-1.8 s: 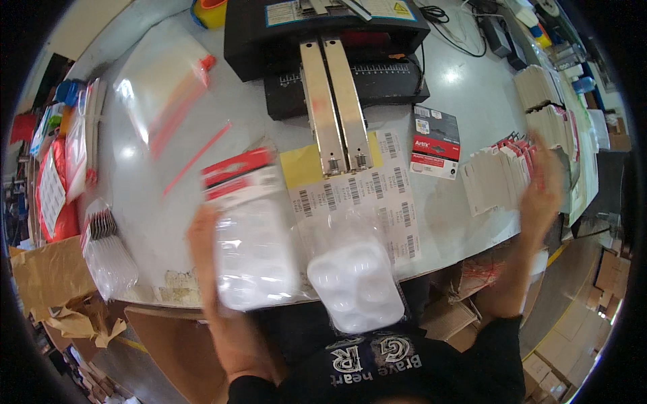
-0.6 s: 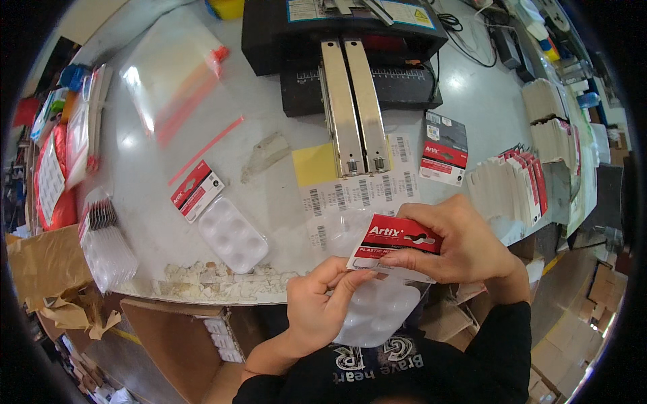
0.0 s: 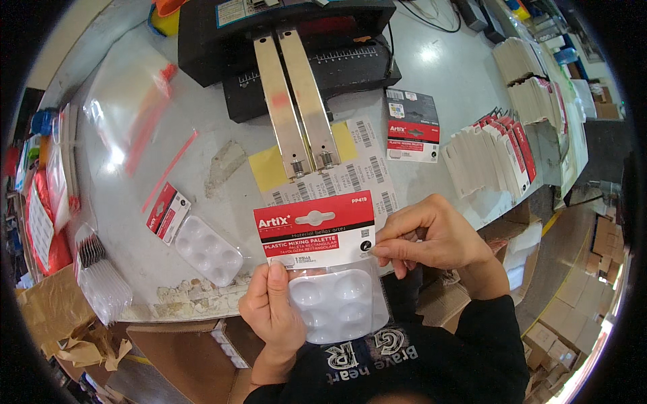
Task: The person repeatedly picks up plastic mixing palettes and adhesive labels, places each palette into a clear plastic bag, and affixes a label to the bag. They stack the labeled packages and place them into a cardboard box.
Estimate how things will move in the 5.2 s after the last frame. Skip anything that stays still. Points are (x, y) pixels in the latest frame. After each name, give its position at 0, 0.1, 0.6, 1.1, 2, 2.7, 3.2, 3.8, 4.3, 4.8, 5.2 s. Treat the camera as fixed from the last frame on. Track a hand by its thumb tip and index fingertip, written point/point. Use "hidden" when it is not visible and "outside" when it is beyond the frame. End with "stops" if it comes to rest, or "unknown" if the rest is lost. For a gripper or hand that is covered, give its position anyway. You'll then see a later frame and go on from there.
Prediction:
white palette in clear bag: (334, 302) (333, 303) (324, 239) (191, 255) (185, 258) stops
white palette in clear bag: hidden hidden (336, 323) (336, 323) (353, 312) (326, 301) (328, 266) (210, 259) (149, 267) stops
white palette in clear bag: hidden hidden hidden hidden hidden hidden (338, 329) (338, 329) (334, 300) (353, 306) (324, 301)
red Artix header card: (315, 230) (316, 231) (290, 161) (165, 205) (150, 219) stops
red Artix header card: hidden hidden hidden (519, 138) (350, 259) (312, 235) (306, 190) (171, 202) (122, 237) stops
red Artix header card: hidden hidden hidden hidden hidden hidden hidden hidden (517, 171) (371, 255) (312, 234)
left hand: (270, 265)/(293, 269) (270, 266)/(293, 271) (266, 189)/(279, 210) (154, 226)/(165, 227) (326, 286)/(328, 280) (269, 268)/(285, 266) (270, 216)/(282, 232) (167, 228)/(172, 226) (303, 283)/(297, 281) (333, 283)/(329, 278) (266, 273)/(277, 268)
right hand: (380, 253)/(379, 256) (381, 255)/(380, 259) (350, 172)/(349, 181) (520, 134)/(534, 112) (334, 273)/(365, 250) (373, 258)/(369, 260) (357, 200)/(357, 212) (504, 137)/(516, 116) (507, 157)/(526, 142) (358, 275)/(362, 249) (371, 263)/(370, 258)

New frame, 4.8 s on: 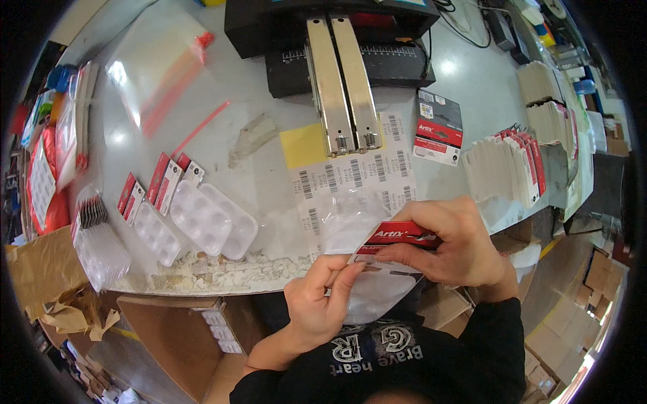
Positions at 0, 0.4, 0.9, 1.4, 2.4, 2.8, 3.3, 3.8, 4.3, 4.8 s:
white palette in clear bag: (374, 290) (342, 284) (346, 280) (345, 221) (182, 214) stops
white palette in clear bag: hidden hidden hidden (358, 289) (360, 269) (365, 276) (378, 287) (355, 278) (352, 285) (347, 219)
red Artix header card: (396, 240) (337, 216) (337, 205) (327, 142) (162, 164) stops
red Artix header card: hidden hidden hidden hidden (538, 159) (544, 163) (403, 235) (353, 213) (344, 216) (326, 142)
left hand: (353, 266)/(350, 261) (287, 249)/(298, 246) (299, 230)/(305, 240) (297, 166)/(308, 184) (323, 246)/(309, 241) (338, 252)/(339, 255) (358, 259)/(359, 254) (308, 241)/(322, 242) (308, 241)/(317, 250) (296, 165)/(311, 179)
right hand: (384, 257)/(392, 231) (394, 250)/(392, 245) (388, 230)/(385, 238) (378, 163)/(372, 167) (520, 166)/(540, 147) (521, 162)/(532, 148) (386, 260)/(402, 229) (400, 242)/(402, 240) (395, 240)/(399, 248) (376, 164)/(371, 168)

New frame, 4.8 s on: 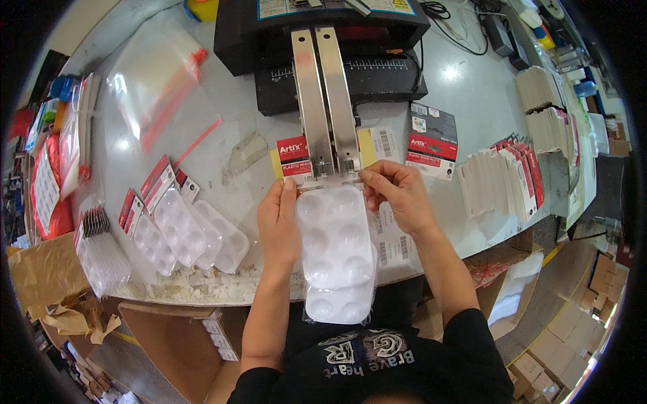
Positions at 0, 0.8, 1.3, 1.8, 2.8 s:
white palette in clear bag: (336, 236) (235, 215) stops
white palette in clear bag: (340, 305) (345, 280) (347, 304) (367, 318) (336, 307)
red Artix header card: (316, 160) (191, 178) stops
red Artix header card: hidden (534, 169) (533, 169) (389, 258) (334, 238)
left hand: (287, 183)/(302, 196) (329, 261)/(313, 263) (331, 279)/(345, 266) (347, 282)/(356, 271) (294, 262)/(307, 259)
right hand: (367, 181)/(362, 184) (518, 170)/(533, 154) (511, 176)/(531, 154) (378, 278)/(395, 240) (383, 265)/(387, 271)

